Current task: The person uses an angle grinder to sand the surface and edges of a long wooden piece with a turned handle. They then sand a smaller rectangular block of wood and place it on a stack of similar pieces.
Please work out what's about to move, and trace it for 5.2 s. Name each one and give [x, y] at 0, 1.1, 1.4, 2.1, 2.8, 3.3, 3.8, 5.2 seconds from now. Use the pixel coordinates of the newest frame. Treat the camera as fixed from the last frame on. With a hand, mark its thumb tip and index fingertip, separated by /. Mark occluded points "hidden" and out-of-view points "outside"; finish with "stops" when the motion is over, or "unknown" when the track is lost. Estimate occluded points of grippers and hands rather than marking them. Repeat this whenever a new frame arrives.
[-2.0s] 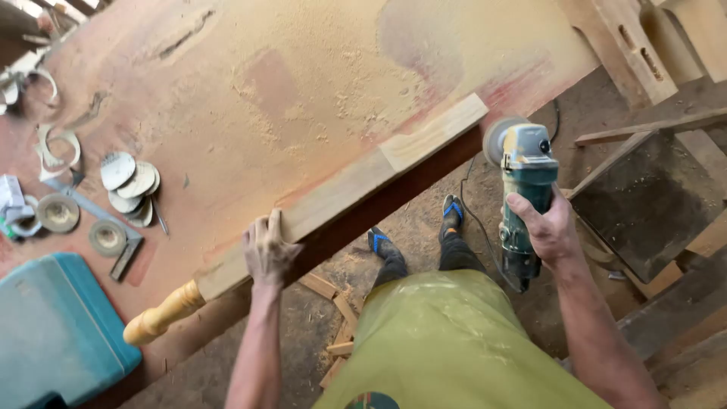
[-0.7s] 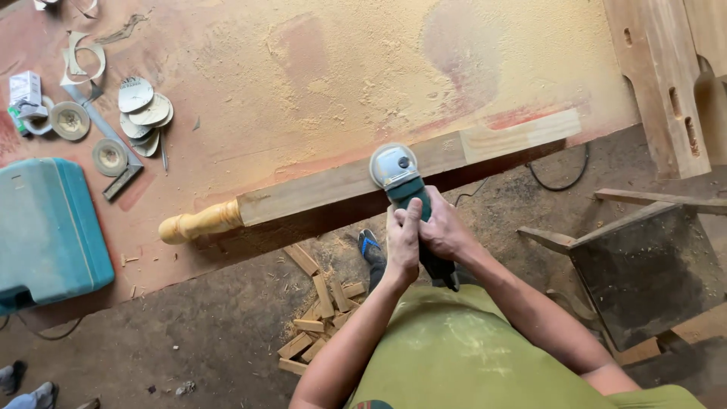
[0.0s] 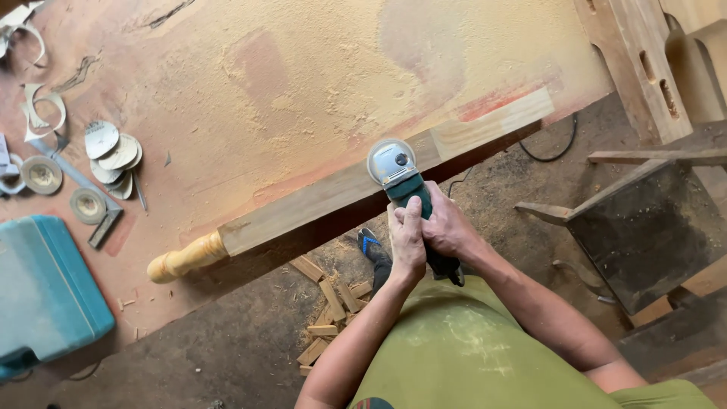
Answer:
teal angle grinder: [412, 201] [443, 193] [438, 201] [392, 220] [450, 199] [404, 175] [345, 201] [293, 226]
long wooden piece with turned end: [358, 182] [358, 182] [358, 182] [358, 182] [365, 152] [376, 151] stops
left hand: [418, 197]/[412, 193] [448, 189]/[441, 185] [445, 197]/[439, 194] [394, 217]/[395, 218] [310, 193]/[299, 165] [413, 171]/[412, 173] [351, 201]/[357, 206] [302, 222]/[312, 226]
right hand: [397, 212]/[407, 197] [432, 201]/[439, 185] [446, 203]/[455, 188] [374, 232]/[385, 216] [427, 202]/[444, 194] [383, 179]/[401, 173] [331, 211]/[345, 201] [280, 238]/[294, 226]

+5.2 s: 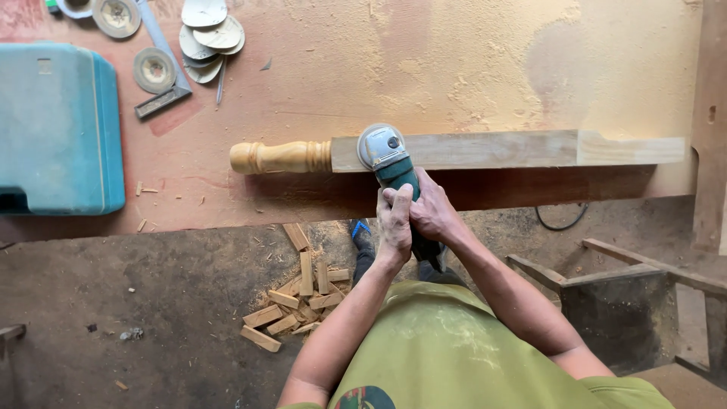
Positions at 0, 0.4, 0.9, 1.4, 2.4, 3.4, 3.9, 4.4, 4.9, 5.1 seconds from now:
teal angle grinder: [399, 185] [423, 184] [460, 183] [502, 184] [584, 185] [500, 182] [440, 182] [386, 182] [371, 193] [385, 196]
left hand: [409, 186]/[407, 194] [435, 188]/[429, 195] [470, 187]/[461, 194] [514, 188]/[501, 194] [600, 190]/[575, 197] [513, 184]/[497, 193] [451, 181]/[442, 188] [393, 183]/[392, 191] [378, 191]/[378, 197] [394, 196]/[391, 202]
right hand: [391, 191]/[400, 186] [418, 188]/[423, 184] [455, 186]/[458, 178] [496, 185]/[499, 177] [579, 183]/[579, 178] [489, 184]/[494, 179] [433, 185]/[440, 180] [376, 188]/[386, 181] [359, 203]/[373, 192] [373, 207]/[387, 196]

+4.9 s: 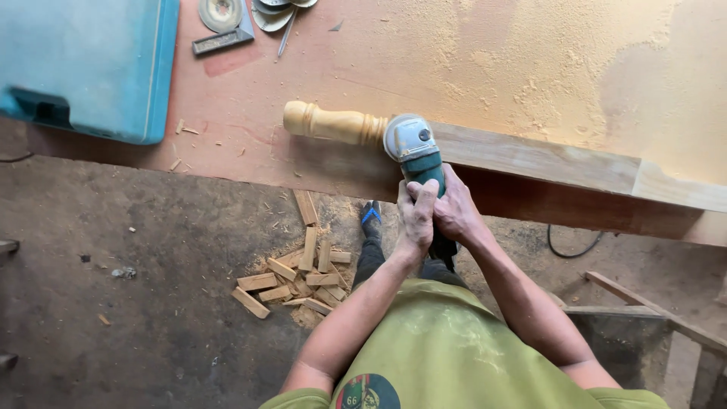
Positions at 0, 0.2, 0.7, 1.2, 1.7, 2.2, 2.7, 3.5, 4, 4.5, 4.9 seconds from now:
teal angle grinder: [425, 178] [439, 184] [441, 188] [490, 200] [527, 209] [557, 213] [595, 220] [631, 225] [575, 218] [522, 208] [484, 203]
left hand: [435, 178]/[429, 185] [450, 186]/[442, 192] [453, 192]/[447, 195] [504, 205]/[481, 203] [547, 212]/[505, 203] [577, 218]/[532, 207] [609, 228]/[584, 229] [646, 233]/[614, 234] [590, 223]/[564, 227] [532, 213]/[514, 221] [498, 206]/[483, 215]
right hand: [413, 186]/[425, 179] [426, 194]/[438, 185] [434, 194]/[440, 186] [484, 204]/[489, 195] [523, 214]/[524, 204] [554, 217]/[555, 207] [596, 222]/[592, 215] [625, 224]/[622, 223] [566, 220]/[567, 214] [511, 211]/[517, 205] [473, 204]/[480, 196]

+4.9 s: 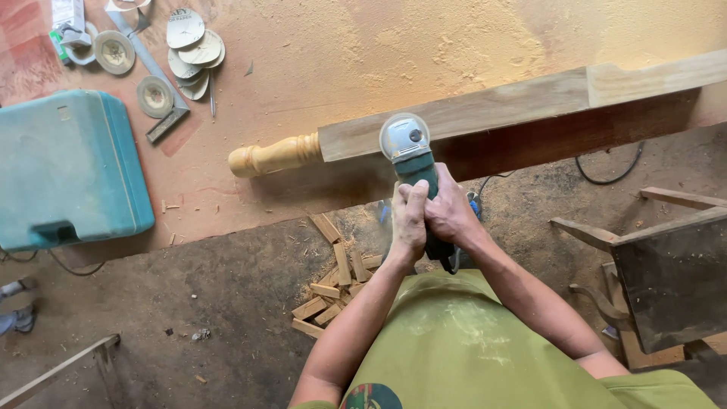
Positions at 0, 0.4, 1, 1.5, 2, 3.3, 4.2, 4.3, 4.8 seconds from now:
teal angle grinder: [419, 180] [381, 185] [336, 191] [354, 174] [409, 163] [640, 162] [518, 157] [509, 154] [549, 143]
long wooden piece with turned end: [482, 110] [482, 110] [482, 110] [482, 110] [482, 110] [453, 119] [447, 125] stops
left hand: [428, 180]/[425, 191] [391, 181]/[392, 193] [349, 190]/[355, 200] [366, 174]/[369, 183] [415, 166]/[414, 174] [426, 143]/[429, 98] [513, 157]/[497, 147] [525, 149]/[500, 145] [567, 142]/[540, 143]
right hand: [407, 185]/[420, 172] [368, 193]/[381, 183] [322, 201]/[337, 192] [340, 180]/[356, 174] [396, 166]/[408, 158] [614, 151]/[623, 150] [506, 157]/[513, 149] [501, 156]/[506, 148] [547, 148]/[548, 141]

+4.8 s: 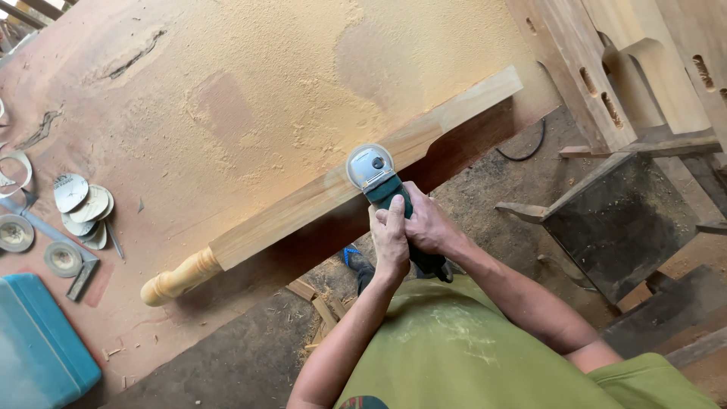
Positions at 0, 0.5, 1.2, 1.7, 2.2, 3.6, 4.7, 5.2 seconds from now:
teal angle grinder: [392, 202] [440, 172] [448, 160] [456, 166] [425, 196] [340, 232] [438, 177] [461, 170]
left hand: [404, 197]/[394, 197] [452, 166]/[439, 171] [456, 155]/[446, 164] [464, 161]/[452, 171] [433, 192]/[424, 201] [344, 226]/[345, 229] [448, 168]/[437, 177] [472, 165]/[456, 176]
right hand: [383, 214]/[390, 201] [430, 180]/[438, 168] [443, 167]/[448, 156] [446, 171]/[449, 159] [415, 205]/[421, 192] [331, 242]/[341, 224] [427, 187]/[433, 172] [452, 173]/[459, 165]

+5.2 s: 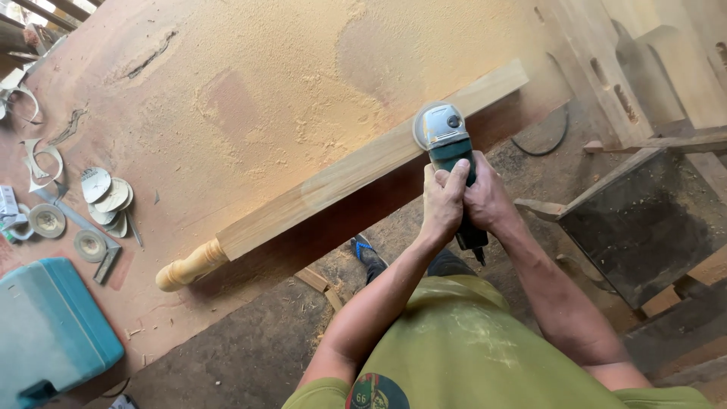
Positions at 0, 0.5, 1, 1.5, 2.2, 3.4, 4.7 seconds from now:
teal angle grinder: [454, 167] [415, 198] [369, 223] [330, 246] [287, 269] [256, 286] [254, 284]
long wooden piece with turned end: [350, 174] [350, 174] [350, 174] [350, 174] [350, 174] [350, 174] [362, 154]
left hand: [465, 162]/[451, 173] [422, 195]/[413, 204] [375, 217]/[372, 224] [332, 240]/[335, 243] [283, 267]/[294, 268] [249, 286]/[262, 283] [243, 285]/[218, 276]
right hand: [444, 170]/[454, 161] [402, 206]/[415, 194] [356, 233]/[371, 219] [315, 255]/[332, 238] [275, 277]/[290, 259] [249, 299]/[266, 279] [243, 303]/[259, 277]

